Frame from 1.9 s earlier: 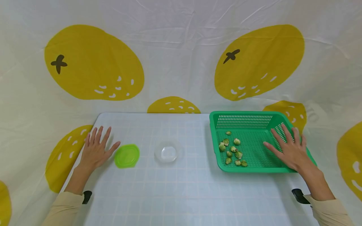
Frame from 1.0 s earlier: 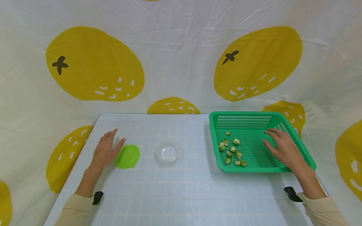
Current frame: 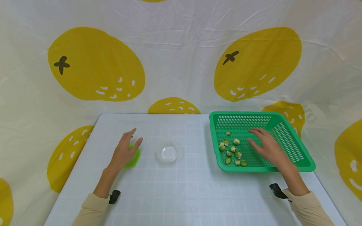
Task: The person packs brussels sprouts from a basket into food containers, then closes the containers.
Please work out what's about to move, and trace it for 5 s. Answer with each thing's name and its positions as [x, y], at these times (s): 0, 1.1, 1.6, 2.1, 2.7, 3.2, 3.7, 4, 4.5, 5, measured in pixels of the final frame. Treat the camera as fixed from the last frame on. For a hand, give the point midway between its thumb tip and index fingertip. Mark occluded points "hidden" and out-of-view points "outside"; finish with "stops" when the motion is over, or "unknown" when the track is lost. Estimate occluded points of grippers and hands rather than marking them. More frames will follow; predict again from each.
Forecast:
large brussels sprout: [222, 148] [222, 148] [222, 148] [222, 148] [222, 148] [222, 147] [223, 147] [222, 147] [222, 144] [222, 137]
left hand: [137, 135] [154, 140] [159, 144] [163, 148] stops
right hand: [250, 137] [227, 140] [221, 143] [219, 146] [220, 148] [221, 150] [220, 151] [220, 150] [221, 147] [222, 140]

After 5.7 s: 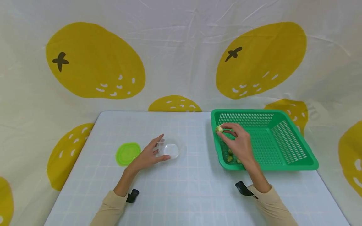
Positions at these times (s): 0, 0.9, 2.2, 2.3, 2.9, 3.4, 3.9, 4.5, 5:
large brussels sprout: [219, 129] [196, 131] [170, 143] [168, 144] [166, 147] stops
right hand: [220, 131] [197, 132] [168, 144] [167, 145] [163, 148] [162, 149] [162, 149] [166, 149] [171, 148]

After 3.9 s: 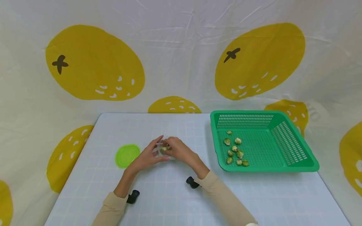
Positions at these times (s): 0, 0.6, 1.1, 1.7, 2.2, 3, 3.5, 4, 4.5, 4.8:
right hand: [161, 150] [165, 150] [170, 150] [179, 143] [194, 135] [216, 131] [224, 133] [228, 139] [231, 146] [231, 148]

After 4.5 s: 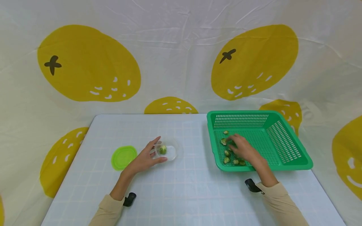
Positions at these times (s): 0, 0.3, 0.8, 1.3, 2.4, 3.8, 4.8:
small brussels sprout: [231, 148] [231, 148] [231, 148] [231, 147] [225, 137] [201, 131] [180, 137]
right hand: [228, 145] [228, 148] [228, 150] [228, 149] [223, 138] [199, 132] [177, 137]

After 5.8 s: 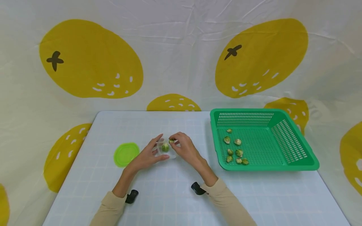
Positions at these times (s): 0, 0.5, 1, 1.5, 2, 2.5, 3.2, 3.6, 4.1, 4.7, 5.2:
right hand: [168, 142] [166, 145] [168, 145] [168, 146] [168, 146] [170, 147] [177, 144] [183, 141] [195, 135] [211, 131] [222, 132]

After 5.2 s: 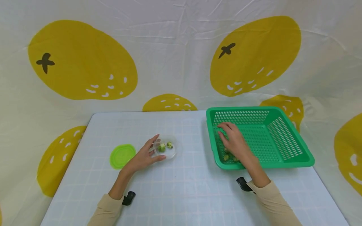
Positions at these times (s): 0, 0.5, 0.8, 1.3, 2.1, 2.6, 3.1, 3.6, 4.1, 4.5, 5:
pale brussels sprout: [234, 140] [234, 140] [234, 140] [234, 140] [234, 139] [232, 136] [227, 132] [222, 127] [213, 125] [204, 126] [195, 127]
right hand: [218, 131] [226, 133] [230, 135] [233, 141] [231, 141] [229, 138] [226, 133] [221, 129] [214, 128] [205, 128] [194, 129]

